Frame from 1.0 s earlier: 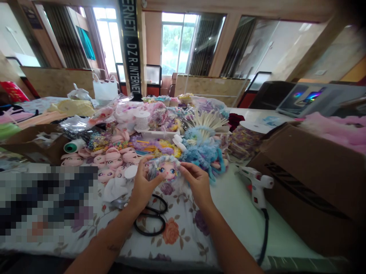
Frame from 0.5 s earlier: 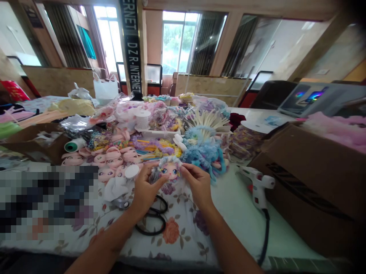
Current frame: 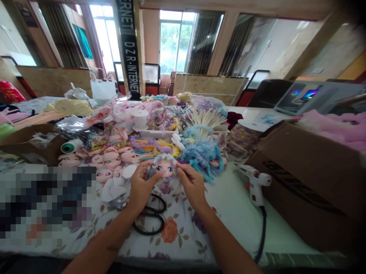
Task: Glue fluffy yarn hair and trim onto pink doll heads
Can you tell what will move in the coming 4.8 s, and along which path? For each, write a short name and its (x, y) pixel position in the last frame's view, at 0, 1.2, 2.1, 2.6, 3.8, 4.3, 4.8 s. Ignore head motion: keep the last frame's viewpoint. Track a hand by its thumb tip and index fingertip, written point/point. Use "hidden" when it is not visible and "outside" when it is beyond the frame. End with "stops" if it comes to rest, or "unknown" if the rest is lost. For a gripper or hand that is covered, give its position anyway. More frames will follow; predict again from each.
pink doll head with striped trim: (165, 169) (170, 176) (165, 170) (166, 173) (166, 174) (170, 172) (166, 168)
fluffy gray-white yarn hair: (165, 158) (172, 164) (190, 180) hidden hidden (199, 186) (199, 186)
left hand: (162, 171)/(153, 163) (170, 182)/(162, 160) (163, 174)/(160, 162) (167, 181)/(162, 165) (167, 185)/(166, 173) (167, 181)/(170, 174) (162, 177)/(159, 175)
right hand: (178, 168)/(174, 163) (184, 164)/(182, 154) (196, 172)/(197, 173) (159, 193)/(162, 173) (159, 198)/(160, 180) (197, 195)/(192, 183) (253, 191)/(258, 190)

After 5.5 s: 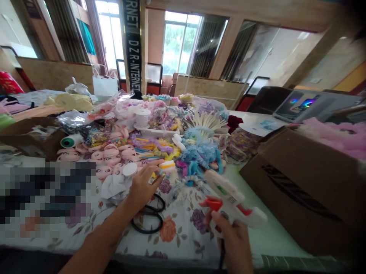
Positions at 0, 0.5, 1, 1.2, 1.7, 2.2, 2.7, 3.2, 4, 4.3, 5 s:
white hot glue gun: (233, 202) (193, 202) (189, 202) (189, 202) (190, 203) (189, 203) (190, 203) (189, 203) (192, 203) stops
right hand: (210, 208)/(206, 203) (178, 210)/(175, 211) (178, 210)/(176, 217) (178, 210)/(177, 221) (178, 211)/(180, 226) (178, 211)/(178, 223) (178, 212)/(179, 224) (177, 211)/(177, 222) (179, 210)/(179, 224) (179, 211)/(179, 223) (180, 211)/(176, 218)

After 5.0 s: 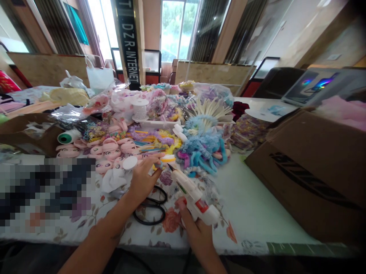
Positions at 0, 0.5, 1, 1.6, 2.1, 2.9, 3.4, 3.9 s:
left hand: (160, 167)/(161, 167) (159, 168)/(161, 166) (158, 168)/(161, 167) (161, 167)/(158, 165) (162, 167)/(158, 163) (164, 166)/(156, 161) stops

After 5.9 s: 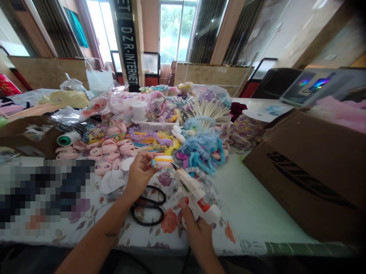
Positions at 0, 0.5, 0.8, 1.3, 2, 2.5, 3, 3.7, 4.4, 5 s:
left hand: (162, 166)/(151, 159) (162, 166)/(153, 160) (163, 167)/(153, 160) (162, 166)/(152, 159) (161, 168)/(153, 154) (162, 169)/(156, 148) stops

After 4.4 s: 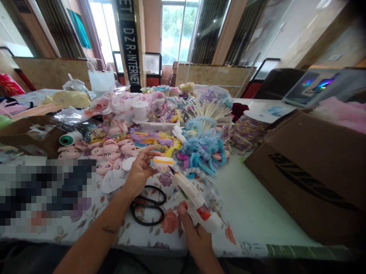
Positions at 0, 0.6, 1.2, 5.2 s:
pink doll head with striped trim: (163, 162) (163, 163) (160, 161) (155, 154)
white hot glue gun: (197, 203) (195, 202) (198, 203) (263, 178)
left hand: (161, 168)/(155, 148) (161, 169)/(155, 148) (159, 166)/(152, 145) (153, 158)/(148, 145)
right hand: (180, 208)/(181, 221) (179, 210)/(181, 221) (189, 208)/(189, 216) unknown

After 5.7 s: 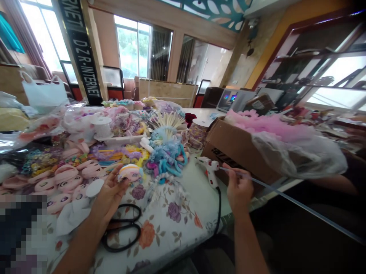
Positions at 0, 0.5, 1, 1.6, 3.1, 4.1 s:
white hot glue gun: (210, 169) (210, 169) (210, 169) (210, 169) (210, 171) (166, 203)
long translucent glue stick: (289, 200) (288, 199) (284, 207) (282, 200) (249, 192) (202, 235)
right hand: (234, 172)/(234, 172) (229, 168)/(229, 170) (226, 168)/(227, 170) (226, 166)/(222, 164) (199, 179)/(199, 181) (154, 214)/(155, 227)

